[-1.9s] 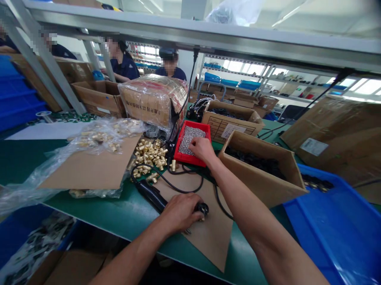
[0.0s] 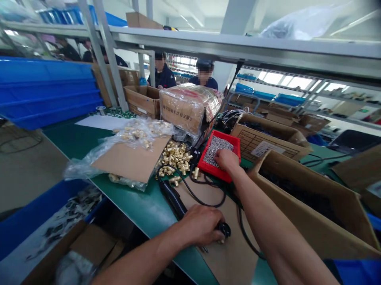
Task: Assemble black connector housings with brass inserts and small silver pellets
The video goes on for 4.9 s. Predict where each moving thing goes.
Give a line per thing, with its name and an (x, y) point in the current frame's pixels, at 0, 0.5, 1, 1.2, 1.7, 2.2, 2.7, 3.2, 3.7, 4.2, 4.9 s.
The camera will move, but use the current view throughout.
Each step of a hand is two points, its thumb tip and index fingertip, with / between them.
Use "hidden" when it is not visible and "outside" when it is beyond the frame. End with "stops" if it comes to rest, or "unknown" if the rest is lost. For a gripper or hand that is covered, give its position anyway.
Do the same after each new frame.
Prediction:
black connector housing with brass insert: (224, 230) (226, 230) (227, 230) (229, 232) (230, 231) (231, 234) (233, 234) (232, 231) (232, 233) (230, 232) (234, 233)
black and blue electric screwdriver: (176, 203) (176, 203) (176, 203) (176, 203) (176, 203) (176, 203) (176, 203) (176, 203) (176, 203) (184, 209) (228, 193)
left hand: (224, 240)/(224, 226) (223, 238)/(226, 226) (225, 238)/(227, 228) (226, 238)/(229, 228) (228, 238)/(230, 229) (228, 239)/(231, 231) (228, 238)/(227, 229) (230, 237)/(227, 228) (219, 226)/(217, 217) (194, 201)/(174, 182) (260, 214)/(250, 191)
right hand: (215, 158)/(218, 158) (217, 158)/(218, 158) (219, 158)/(221, 155) (219, 160)/(220, 159) (224, 156)/(224, 155) (225, 161)/(221, 160) (234, 228)/(232, 226) (238, 244)/(233, 226) (232, 244)/(228, 225) (230, 242)/(227, 225) (233, 244)/(230, 225)

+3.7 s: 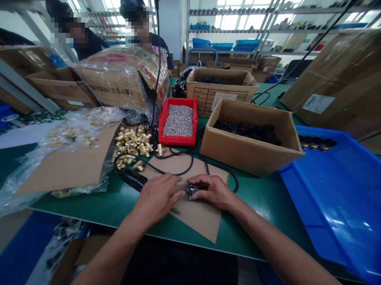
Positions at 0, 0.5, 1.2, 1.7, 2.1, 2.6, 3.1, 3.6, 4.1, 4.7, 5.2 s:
black connector housing with brass insert: (192, 190) (192, 190) (195, 189) (196, 188) (198, 187) (198, 187) (198, 187) (199, 187) (198, 187) (196, 190) (190, 193)
black and blue electric screwdriver: (138, 182) (149, 189) (145, 158) (169, 156) (163, 160) (166, 155) (164, 153) (168, 152) (175, 153) (180, 149) (203, 142)
left hand: (178, 190)/(177, 183) (151, 179)/(128, 169) (178, 167)/(172, 147) (202, 164)/(196, 149) (202, 170)/(199, 155) (206, 166)/(202, 154) (203, 164)/(197, 148) (202, 164)/(197, 148) (204, 166)/(199, 150) (205, 162)/(200, 148) (216, 159)/(209, 149)

